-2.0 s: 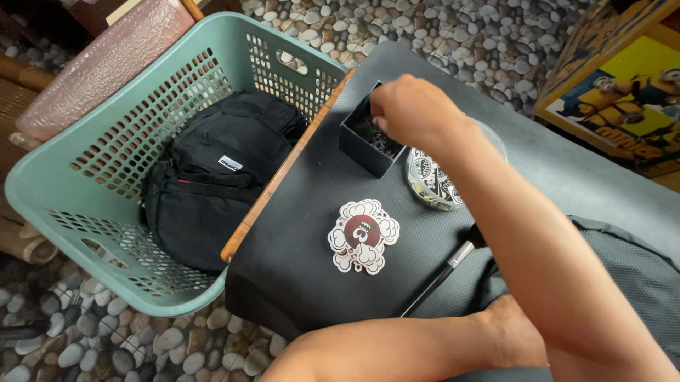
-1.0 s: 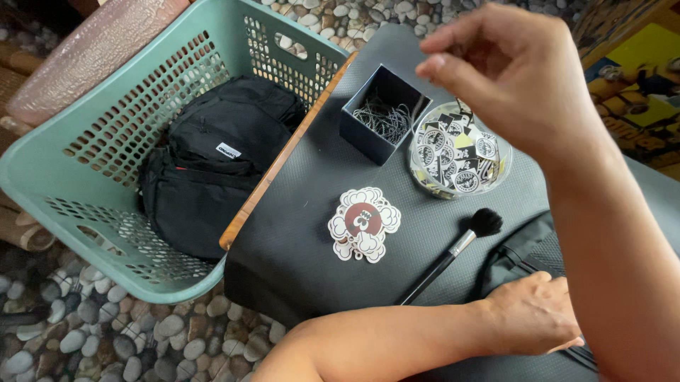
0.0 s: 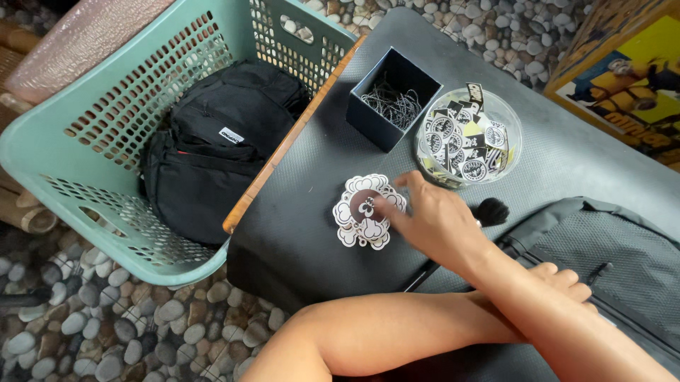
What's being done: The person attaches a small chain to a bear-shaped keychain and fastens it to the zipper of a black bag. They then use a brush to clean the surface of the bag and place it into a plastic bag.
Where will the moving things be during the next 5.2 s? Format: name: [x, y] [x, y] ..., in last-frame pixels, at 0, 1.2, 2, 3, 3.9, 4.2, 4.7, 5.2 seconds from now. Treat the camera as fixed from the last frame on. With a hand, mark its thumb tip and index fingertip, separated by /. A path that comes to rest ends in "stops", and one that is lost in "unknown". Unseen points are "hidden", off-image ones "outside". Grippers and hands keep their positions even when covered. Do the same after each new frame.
bear-shaped maroon and white keychain tag: [367, 206] [601, 219] [638, 250] [619, 245] [625, 246] stops
small metal ball chain: hidden hidden [633, 328] [659, 277] [641, 281] [634, 280] stops
left hand: [549, 306]/[536, 303] [597, 320]/[583, 301] [618, 240]/[610, 237] [603, 242]/[594, 238] [610, 247]/[601, 240] [612, 247]/[602, 241] [617, 252]/[605, 243] [616, 253]/[603, 244]
right hand: [378, 201]/[400, 186] [661, 216]/[655, 236] outside/[668, 279] [663, 279]/[673, 273] [647, 286]/[656, 287] [644, 286]/[652, 288] [639, 285]/[647, 287] [638, 283]/[647, 287]

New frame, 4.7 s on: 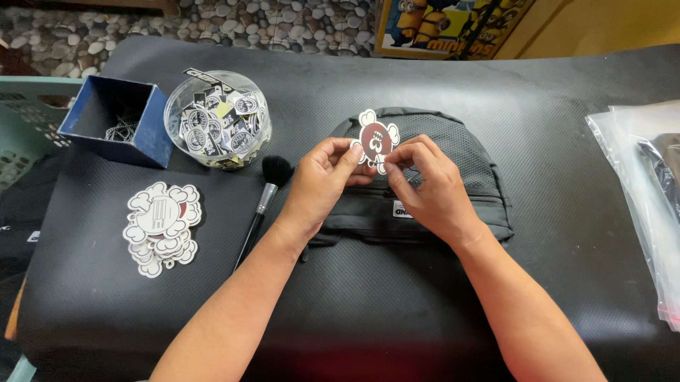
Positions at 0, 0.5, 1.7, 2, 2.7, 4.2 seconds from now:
bear-shaped maroon and white keychain tag: [375, 139] [375, 140] [377, 144] [373, 146] [368, 146] [353, 176]
small metal ball chain: [378, 162] [380, 163] [376, 167] [375, 171] [368, 173] hidden
left hand: [361, 146]/[364, 144] [362, 147]/[364, 146] [377, 170]/[374, 151] [373, 170]/[370, 152] [342, 176]/[344, 163] [303, 205]/[298, 204]
right hand: [387, 162]/[390, 160] [387, 162]/[391, 161] [380, 164]/[385, 160] [375, 176]/[376, 158] [378, 174]/[378, 163] [344, 213]/[344, 209]

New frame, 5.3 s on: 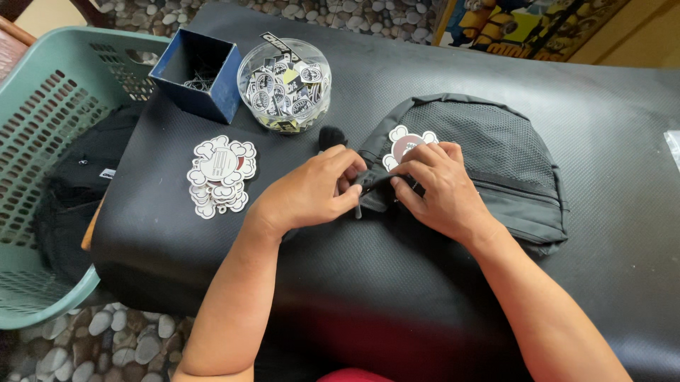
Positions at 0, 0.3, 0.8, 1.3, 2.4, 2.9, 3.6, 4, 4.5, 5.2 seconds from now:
small metal ball chain: hidden hidden [402, 196] hidden [395, 190] [378, 174] [383, 167] [386, 163] [383, 163] hidden
black zippered bag with mesh pocket: [473, 172] [472, 172] [469, 170] [464, 170] [465, 171] [464, 169] [462, 165] stops
left hand: [361, 189]/[359, 177] [362, 186]/[357, 176] [362, 186]/[360, 179] [366, 178]/[359, 183] [371, 179]/[369, 174] [368, 180]/[370, 179] [382, 187]/[378, 180] [386, 170]/[379, 171] [378, 160]/[377, 157] [377, 166]/[372, 165]
right hand: [392, 180]/[397, 175] [391, 182]/[394, 176] [381, 184]/[384, 177] [378, 184]/[379, 174] [373, 182]/[384, 172] [385, 173]/[389, 172] [385, 171]/[388, 168] [381, 184]/[389, 166] [379, 172]/[387, 162] [381, 170]/[390, 162]

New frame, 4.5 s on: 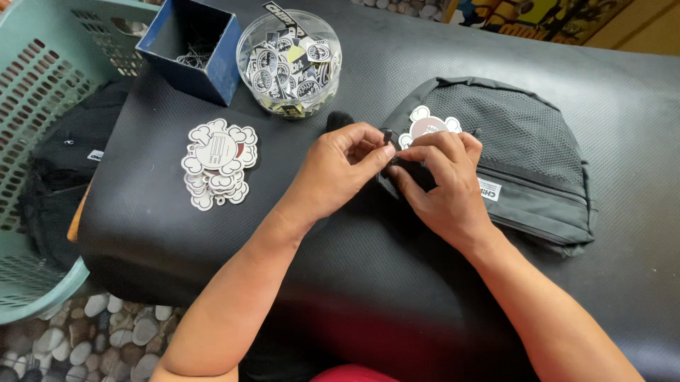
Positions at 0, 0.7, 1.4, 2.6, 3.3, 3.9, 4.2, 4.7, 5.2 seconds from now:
small metal ball chain: [396, 155] hidden hidden hidden [409, 144] [410, 149] [409, 150] [406, 150] [401, 151]
left hand: [391, 152]/[390, 148] [392, 160]/[386, 158] [396, 156]/[388, 162] [390, 154]/[385, 157] [389, 147]/[385, 150] [389, 151]/[384, 152] stops
right hand: [391, 165]/[401, 155] [394, 163]/[405, 154] [400, 161]/[406, 152] [402, 160]/[408, 147] [433, 144]/[423, 125] [438, 143]/[430, 122] [426, 150]/[427, 130] [421, 151]/[446, 127] [409, 155]/[410, 151]

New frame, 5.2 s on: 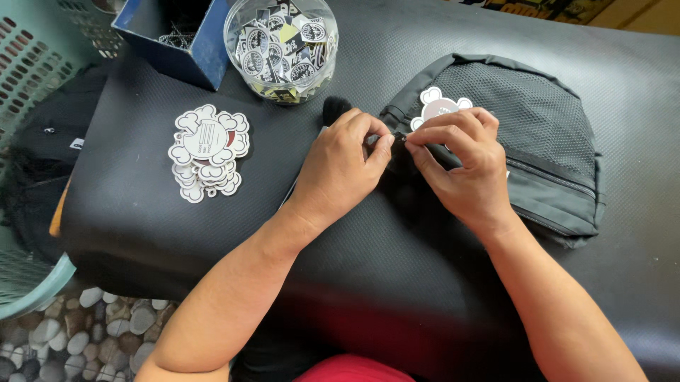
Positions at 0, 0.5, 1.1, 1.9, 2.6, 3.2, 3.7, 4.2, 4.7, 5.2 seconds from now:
bear-shaped maroon and white keychain tag: [440, 110] [440, 110] [440, 110] [440, 110] [440, 110] [440, 110] [440, 110] [445, 134] [454, 151] [450, 143]
small metal ball chain: [402, 138] [402, 139] [403, 140] [393, 150] [384, 150] [409, 151] [419, 146] [419, 148] [415, 143] [416, 140]
left hand: [388, 138]/[381, 141] [388, 136]/[383, 141] [393, 138]/[387, 144] [387, 149]/[382, 155] [383, 150]/[387, 147] [385, 149]/[379, 152] [382, 146]/[376, 148] [403, 135]/[400, 135] [417, 122]/[419, 103] [415, 114]/[411, 93]
right hand: [409, 142]/[411, 138] [407, 139]/[421, 140] [407, 142]/[421, 141] [396, 149]/[404, 143] [394, 151]/[401, 147] [452, 146]/[453, 116] [454, 148]/[452, 140] [440, 140]/[435, 132] [433, 137]/[430, 129] [424, 136]/[433, 122]

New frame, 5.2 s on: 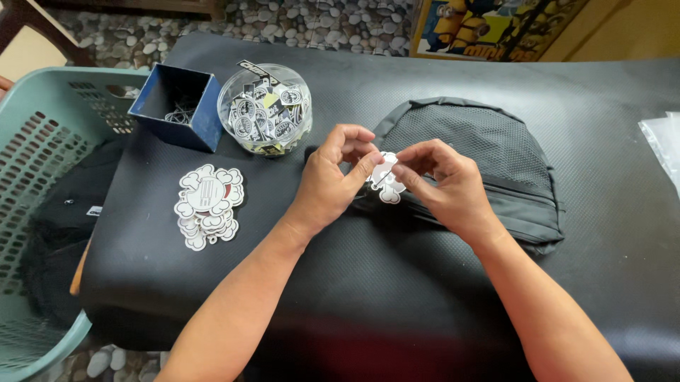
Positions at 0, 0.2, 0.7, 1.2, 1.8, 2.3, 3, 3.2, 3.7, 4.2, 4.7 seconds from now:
small metal ball chain: [384, 175] [384, 175] [390, 169] [396, 164] [391, 169] [390, 167] [385, 171] [386, 169] [382, 170] [378, 170] [385, 175]
left hand: [378, 154]/[372, 138] [386, 161]/[379, 144] [393, 174]/[388, 164] [391, 174]/[387, 170] [388, 176]/[388, 171] [385, 174]/[388, 173] [380, 171]/[383, 164] [382, 174]/[386, 168] [377, 173]/[383, 168] [376, 173]/[376, 167] [375, 174]/[369, 178]
right hand: [390, 171]/[396, 159] [392, 170]/[397, 149] [393, 166]/[395, 157] [411, 155]/[403, 144] [393, 170]/[393, 154] [393, 168]/[394, 160] [390, 168]/[392, 157] [391, 166]/[392, 156] [388, 171]/[389, 162] [379, 182]/[383, 174] [388, 176]/[385, 159]

